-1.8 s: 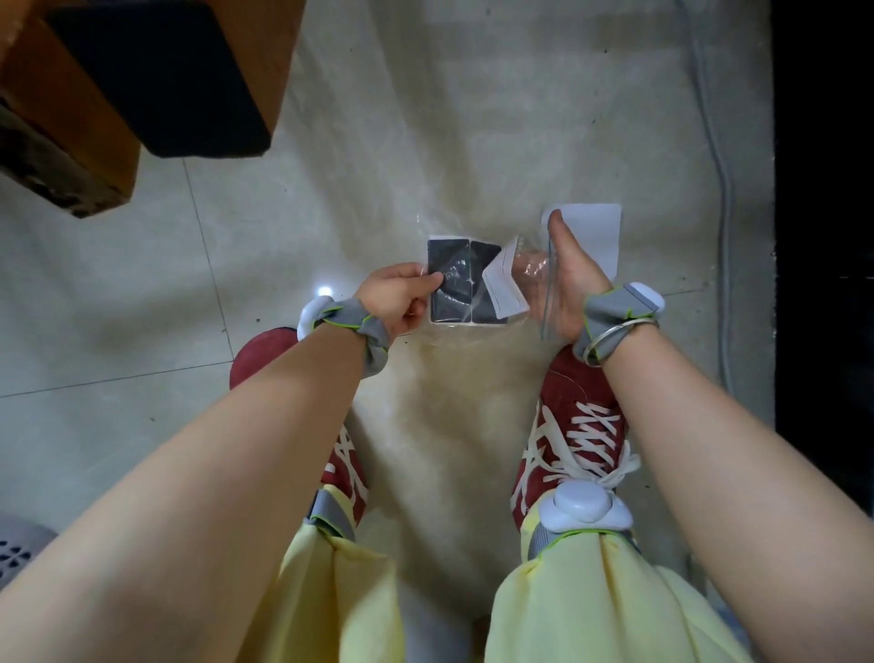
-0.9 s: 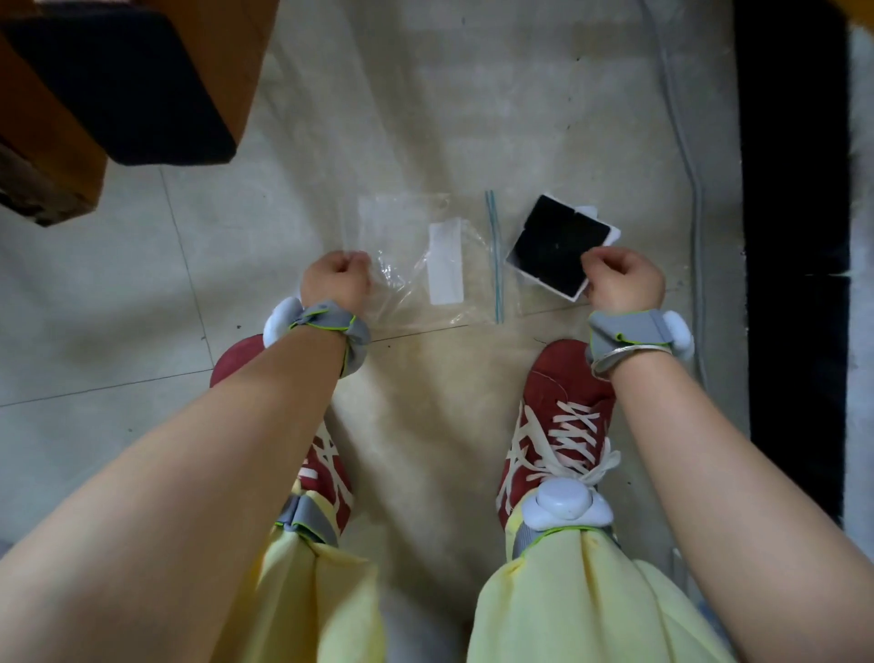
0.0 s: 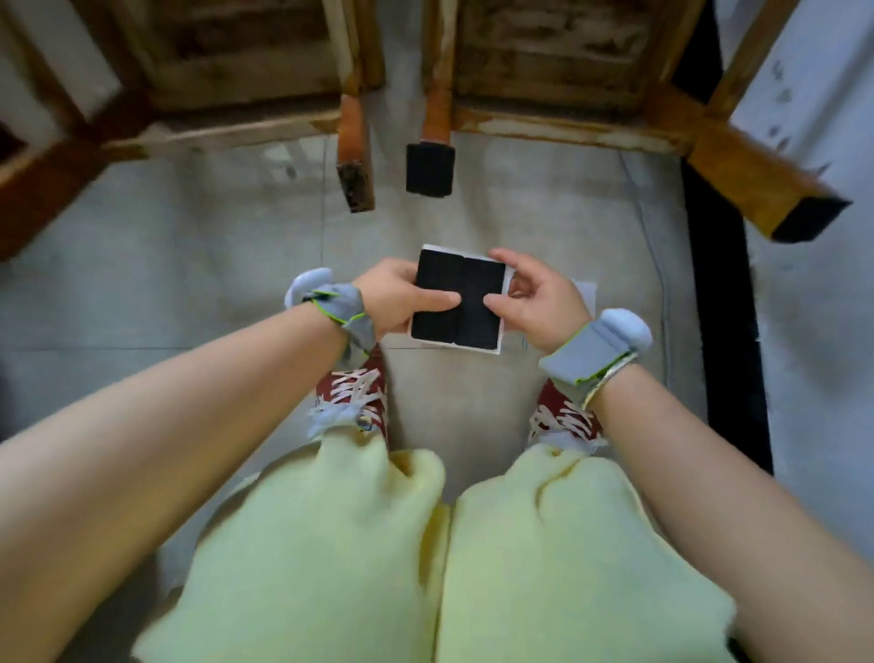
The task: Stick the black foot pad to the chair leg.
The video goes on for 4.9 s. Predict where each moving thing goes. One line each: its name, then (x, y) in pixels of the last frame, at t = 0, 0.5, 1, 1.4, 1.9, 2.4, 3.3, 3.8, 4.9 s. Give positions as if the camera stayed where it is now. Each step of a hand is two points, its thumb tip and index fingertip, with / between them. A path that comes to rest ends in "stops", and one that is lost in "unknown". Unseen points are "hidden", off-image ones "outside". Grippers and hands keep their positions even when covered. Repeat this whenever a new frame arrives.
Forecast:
white pad backing sheet: (460, 299) outside outside (135, 319) (259, 332) (260, 332) (235, 320) stops
black square foot pad: (483, 278) (261, 257) (148, 299) (235, 297) (318, 320) (339, 305) (379, 198) (388, 186) (385, 185)
black square foot pad: (477, 325) (240, 406) (127, 407) (217, 336) (301, 355) (289, 350) hidden hidden hidden
black square foot pad: (440, 271) outside outside (145, 293) (259, 310) (254, 315) (245, 318) stops
black square foot pad: (433, 321) outside outside (147, 350) (260, 353) (247, 345) (219, 327) stops
left hand: (455, 302)/(456, 292) (174, 364)/(186, 305) (79, 354)/(49, 357) (203, 305)/(198, 311) (293, 345)/(280, 334) (272, 329)/(269, 325) (322, 186)/(329, 176) (325, 169)/(334, 164) (332, 198)/(335, 176)
right hand: (487, 297)/(482, 250) (207, 335)/(126, 250) (102, 337)/(34, 324) (229, 297)/(206, 291) (299, 309)/(286, 304) (332, 296)/(324, 286) (360, 192)/(356, 165) (375, 189)/(369, 170) (375, 214)/(383, 198)

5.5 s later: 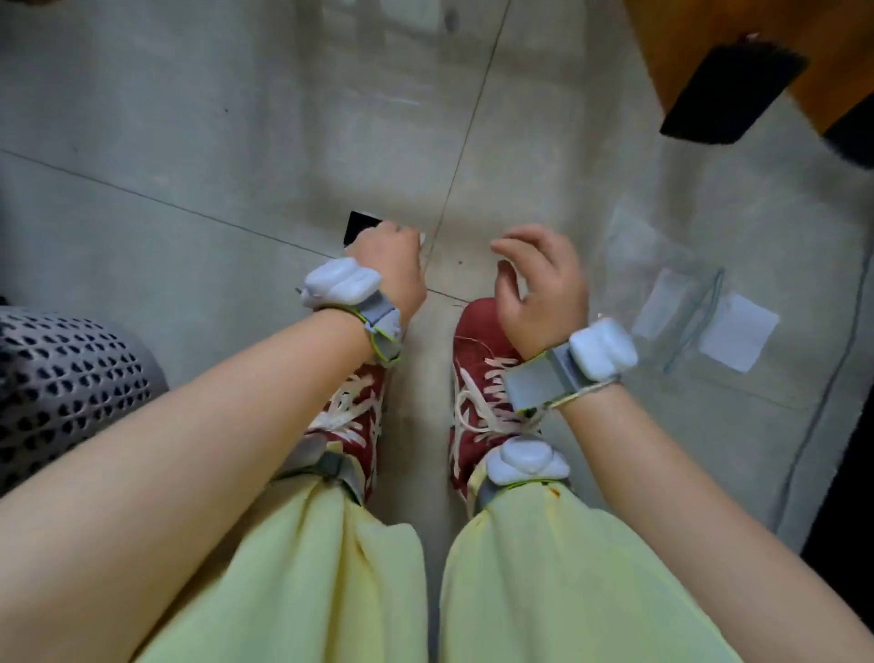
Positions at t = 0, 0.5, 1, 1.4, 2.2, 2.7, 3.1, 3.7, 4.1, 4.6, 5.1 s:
white pad backing sheet: (380, 232) (377, 253) (381, 254) (321, 256) (321, 256) (321, 256) (321, 256) (321, 256) (366, 253) (386, 263) (388, 266)
black square foot pad: hidden (386, 275) (387, 276) (301, 138) outside outside outside outside stops
black square foot pad: (362, 226) (363, 231) (365, 230) (344, 224) (344, 224) (344, 224) (344, 224) (344, 224) (360, 231) (398, 245) (403, 253)
black square foot pad: (363, 253) (353, 255) (359, 257) (342, 268) (342, 268) (342, 268) (342, 268) (342, 268) (356, 261) (372, 246) (376, 250)
left hand: (411, 256)/(408, 244) (350, 283)/(359, 262) (356, 270)/(358, 252) (293, 121)/(294, 103) outside outside outside (63, 38)/outside (354, 270)/(360, 260) (365, 261)/(372, 258) (370, 271)/(376, 255)
right hand: (507, 267)/(491, 249) (397, 280)/(411, 266) (411, 276)/(410, 272) (320, 122)/(304, 104) outside outside outside (134, 52)/outside (415, 267)/(411, 248) (413, 253)/(411, 233) (421, 257)/(411, 254)

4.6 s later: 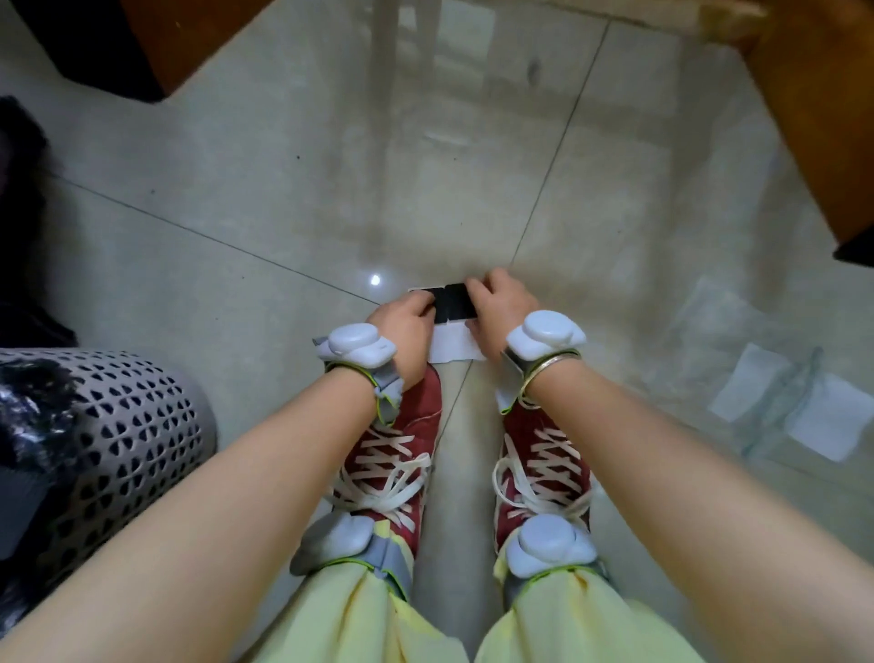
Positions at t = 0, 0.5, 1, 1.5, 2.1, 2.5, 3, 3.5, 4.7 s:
black square foot pad: (462, 302) (469, 315) (603, 12) hidden hidden hidden hidden hidden hidden
left hand: (424, 315)/(430, 310) (429, 325)/(434, 307) (550, 10)/(574, 12) unknown
right hand: (475, 310)/(473, 287) (484, 317)/(474, 314) (612, 8)/outside unknown

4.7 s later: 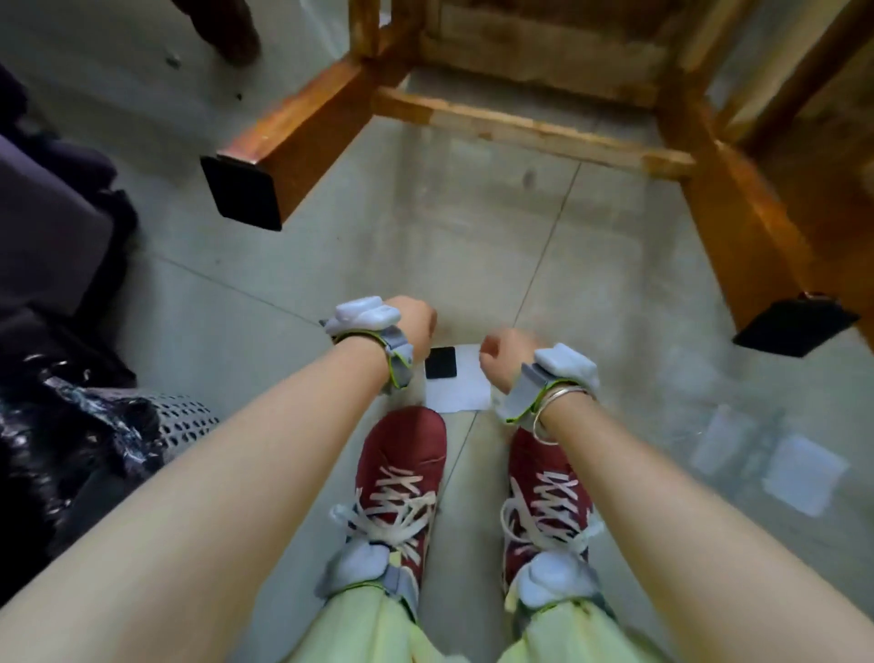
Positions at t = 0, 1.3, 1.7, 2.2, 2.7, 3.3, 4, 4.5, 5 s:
white pad backing sheet: (457, 379) (491, 358) stops
black square foot pad: (440, 362) (473, 381) (501, 348) (480, 56) hidden hidden hidden hidden hidden
left hand: (419, 330)/(419, 330) (446, 365)/(464, 345) (449, 364)/(464, 345) (463, 52)/(466, 16) unknown
right hand: (486, 353)/(483, 357) (499, 384)/(491, 368) (515, 355)/(520, 351) (503, 72)/(511, 48) unknown

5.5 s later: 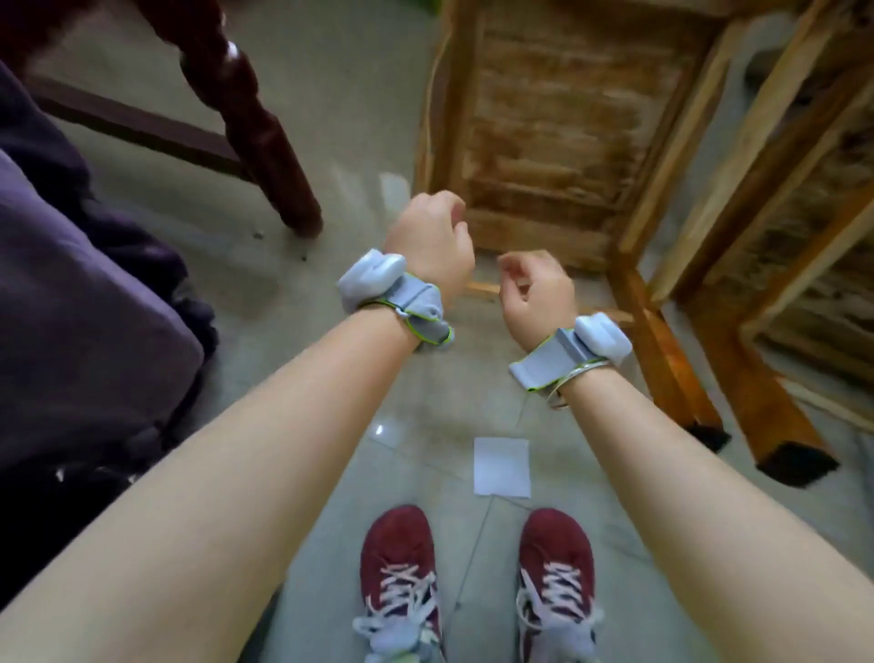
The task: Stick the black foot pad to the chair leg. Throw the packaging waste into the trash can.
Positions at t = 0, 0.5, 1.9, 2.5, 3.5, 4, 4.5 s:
clear plastic zip bag: (686, 513) (686, 513) (686, 513) (686, 513) (384, 487) outside outside
white pad backing sheet: (501, 466) (500, 462) (695, 549) (682, 526) (226, 609) outside outside
white pad backing sheet: (752, 550) (752, 550) (787, 559) (718, 536) (242, 561) outside outside
left hand: (460, 209)/(459, 192) (477, 466)/(473, 463) (657, 534)/(665, 480) (670, 506)/(656, 515) (170, 519)/(167, 480) unknown
right hand: (508, 273)/(495, 258) (516, 470)/(526, 450) (754, 571)/(786, 580) (733, 538)/(721, 551) (432, 551)/(425, 481) outside outside

